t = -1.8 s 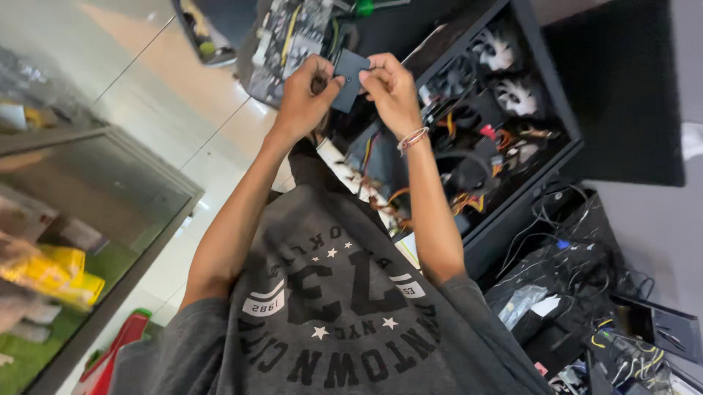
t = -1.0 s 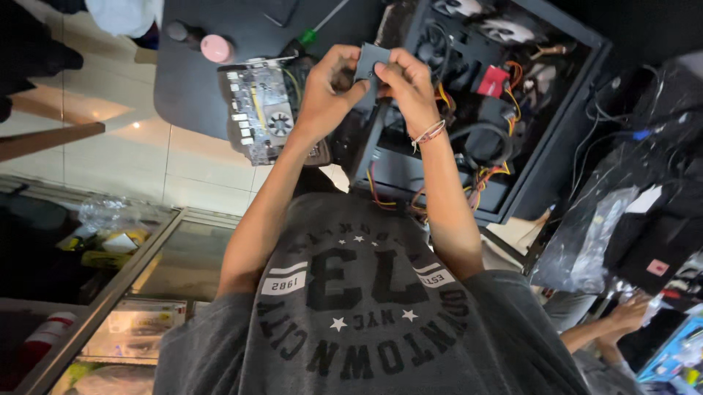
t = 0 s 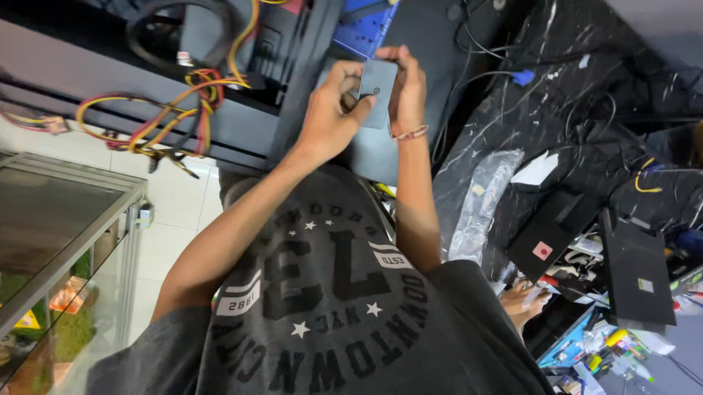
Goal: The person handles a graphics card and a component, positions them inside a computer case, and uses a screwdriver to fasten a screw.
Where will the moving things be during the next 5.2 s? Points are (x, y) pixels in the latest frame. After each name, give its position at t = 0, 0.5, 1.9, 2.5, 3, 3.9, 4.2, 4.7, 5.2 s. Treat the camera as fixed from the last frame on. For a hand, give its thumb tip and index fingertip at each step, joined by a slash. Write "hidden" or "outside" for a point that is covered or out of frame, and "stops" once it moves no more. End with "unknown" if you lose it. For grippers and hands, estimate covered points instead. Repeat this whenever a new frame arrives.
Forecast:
dark gray rectangular bracket plate: (377, 91) (351, 83) (378, 56) (373, 81) (366, 89) stops
left hand: (371, 100)/(364, 76) (347, 89)/(344, 67) (383, 89)/(370, 46) (378, 110)/(367, 74) (369, 119)/(363, 78) (363, 122)/(361, 81) (365, 119)/(360, 82) (366, 122)/(359, 87) (366, 119)/(356, 80)
right hand: (406, 49)/(381, 55) (384, 41)/(383, 31) (387, 61)/(386, 53) (377, 87)/(378, 81) (373, 94)/(378, 92) (373, 93)/(376, 97) (371, 98)/(381, 97) (372, 92)/(394, 88) (370, 99)/(379, 91)

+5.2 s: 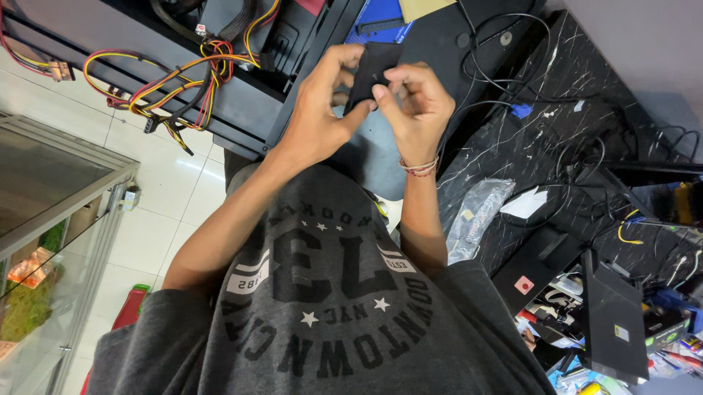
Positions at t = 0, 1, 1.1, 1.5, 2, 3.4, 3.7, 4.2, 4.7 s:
dark gray rectangular bracket plate: (372, 72) (373, 64) (374, 63) (378, 63) (384, 62) (372, 66) (370, 67) (375, 62) (397, 51)
left hand: (372, 102)/(367, 59) (372, 85)/(367, 60) (375, 80)/(368, 58) (372, 82)/(370, 52) (381, 80)/(384, 51) (373, 89)/(367, 60) (374, 87)/(365, 59) (377, 83)/(369, 53) (394, 76)/(388, 41)
right hand: (378, 85)/(388, 77) (378, 72)/(382, 72) (377, 71)/(384, 72) (381, 69)/(387, 74) (389, 75)/(394, 71) (393, 45)/(390, 43) (399, 44)/(400, 37) (398, 45)/(397, 39) (414, 50)/(419, 48)

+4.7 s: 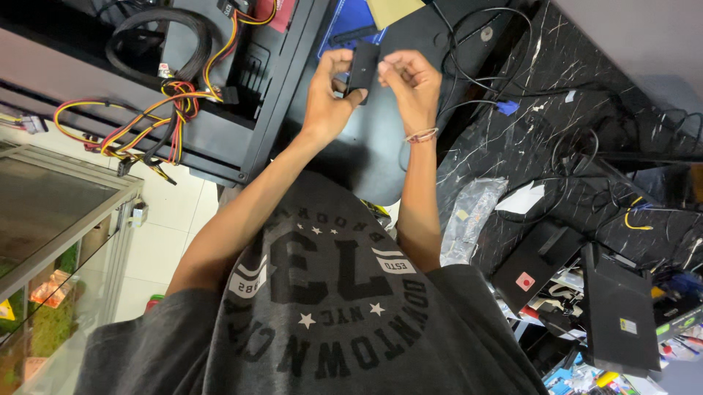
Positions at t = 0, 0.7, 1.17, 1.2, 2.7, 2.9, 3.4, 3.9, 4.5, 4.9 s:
dark gray rectangular bracket plate: (364, 69) (339, 92) (323, 101) (323, 101) (320, 105) (319, 106) (315, 105) (313, 103) (310, 105) (305, 103)
small metal screw: (381, 64) (342, 96) (327, 105) (328, 106) hidden hidden (321, 107) hidden hidden hidden
left hand: (364, 93)/(354, 60) (343, 117)/(329, 85) (328, 125)/(312, 96) (329, 125)/(313, 96) (321, 125)/(314, 96) (320, 126)/(315, 97) (314, 127)/(306, 98) (313, 125)/(306, 98) (312, 124)/(303, 98) (309, 124)/(295, 93)
right hand: (381, 66)/(386, 63) (345, 101)/(351, 99) (328, 108)/(336, 108) (328, 109)/(336, 108) (329, 106)/(335, 115) (331, 103)/(336, 121) (324, 113)/(338, 126) (326, 103)/(330, 112) (321, 105)/(329, 116) (315, 105)/(323, 107)

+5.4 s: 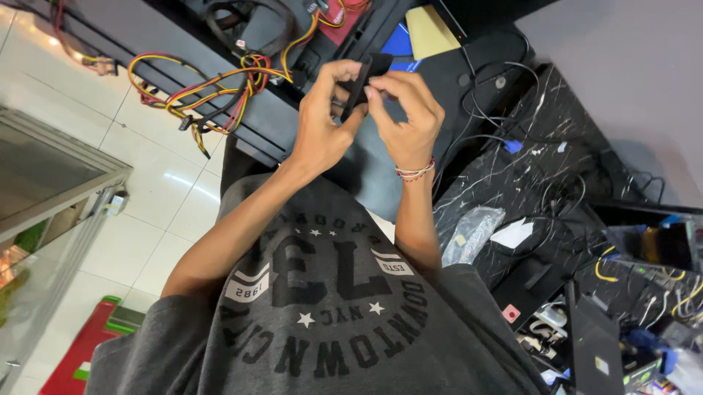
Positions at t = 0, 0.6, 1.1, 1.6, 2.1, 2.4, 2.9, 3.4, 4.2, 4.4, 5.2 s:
dark gray rectangular bracket plate: (366, 81) (262, 38) outside outside outside outside outside hidden hidden hidden hidden
left hand: (365, 103)/(359, 73) (267, 59)/(240, 24) outside outside outside outside outside outside outside outside outside
right hand: (373, 85)/(373, 83) (278, 43)/(268, 34) outside outside outside outside outside outside outside outside outside

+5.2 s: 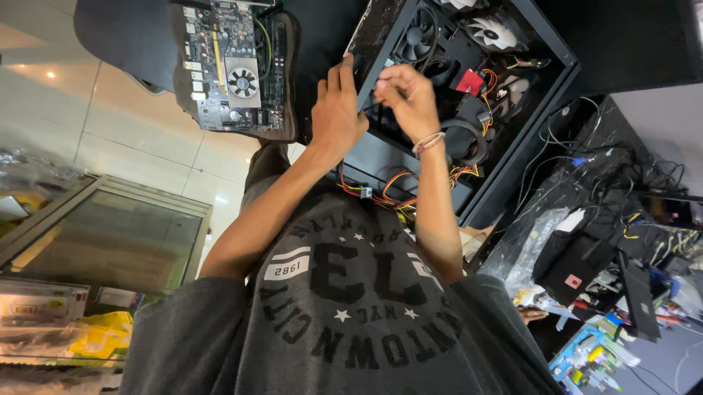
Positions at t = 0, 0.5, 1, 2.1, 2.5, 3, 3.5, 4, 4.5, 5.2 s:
small metal screw: hidden hidden hidden (357, 74) (347, 66) (335, 53) (344, 56) (354, 58) hidden hidden
left hand: (359, 113)/(350, 59) (368, 109)/(346, 65) (358, 114)/(351, 72) (354, 86)/(359, 73) (342, 73)/(345, 59) (330, 58)/(336, 45) (339, 58)/(341, 51) (349, 61)/(355, 56) (351, 60)/(351, 56) (357, 65)/(355, 62)
right hand: (377, 84)/(379, 80) (378, 66)/(376, 58) (386, 75)/(383, 74) (363, 87)/(362, 73) (363, 96)/(388, 74) (355, 93)/(389, 68) (355, 89)/(388, 67) stops

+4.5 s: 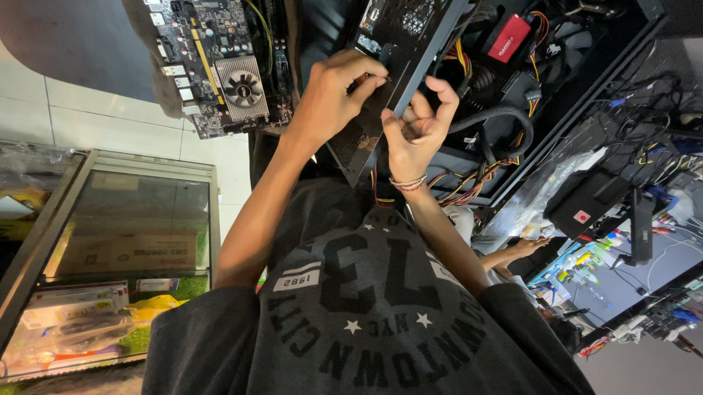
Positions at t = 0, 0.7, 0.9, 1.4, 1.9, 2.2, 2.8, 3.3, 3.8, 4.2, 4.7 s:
left hand: (382, 80)/(383, 77) (390, 84)/(388, 81) (390, 85)/(390, 81) (388, 84)/(383, 56) (389, 87)/(376, 67) (391, 86)/(375, 78) (392, 85)/(379, 67) (392, 87)/(372, 53) (389, 87)/(374, 62) (385, 86)/(372, 65) (376, 68)/(361, 58)
right hand: (385, 111)/(426, 88) (386, 112)/(426, 92) (386, 113)/(426, 93) (386, 115)/(425, 96) (386, 117)/(424, 98) (386, 118)/(424, 99) (385, 118)/(422, 98) (387, 118)/(424, 101) (386, 118)/(423, 101) (384, 114)/(422, 94) (383, 111)/(395, 80)

